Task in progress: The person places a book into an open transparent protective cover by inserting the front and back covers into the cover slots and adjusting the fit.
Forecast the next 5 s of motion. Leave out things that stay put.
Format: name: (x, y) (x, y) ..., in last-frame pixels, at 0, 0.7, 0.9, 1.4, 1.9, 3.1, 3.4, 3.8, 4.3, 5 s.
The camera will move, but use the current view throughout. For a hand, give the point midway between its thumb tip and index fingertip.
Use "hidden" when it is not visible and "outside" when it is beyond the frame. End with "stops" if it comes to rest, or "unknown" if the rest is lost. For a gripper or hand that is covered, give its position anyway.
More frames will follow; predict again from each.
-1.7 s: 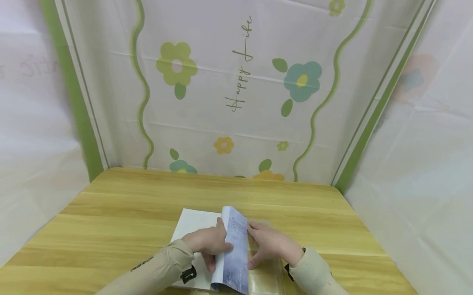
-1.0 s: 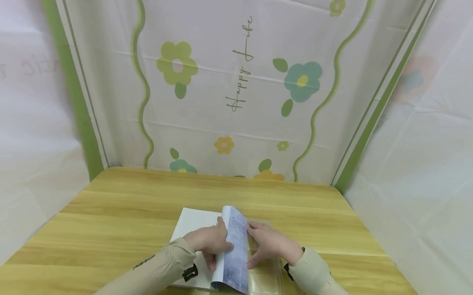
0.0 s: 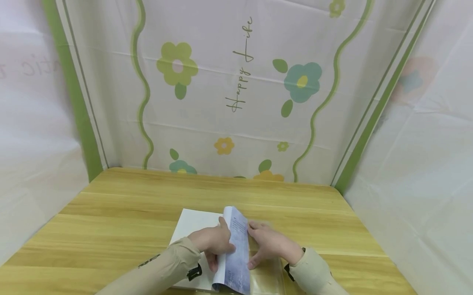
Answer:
left hand: (226, 236) (227, 237) (227, 237) (227, 237) (228, 239) (227, 242) (227, 242) (227, 243) stops

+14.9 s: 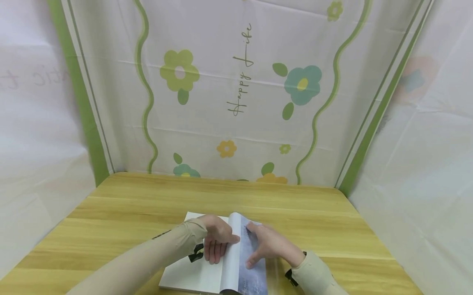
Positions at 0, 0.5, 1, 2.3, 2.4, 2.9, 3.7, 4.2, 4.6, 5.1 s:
left hand: (230, 251) (231, 240) (231, 240) (231, 242) stops

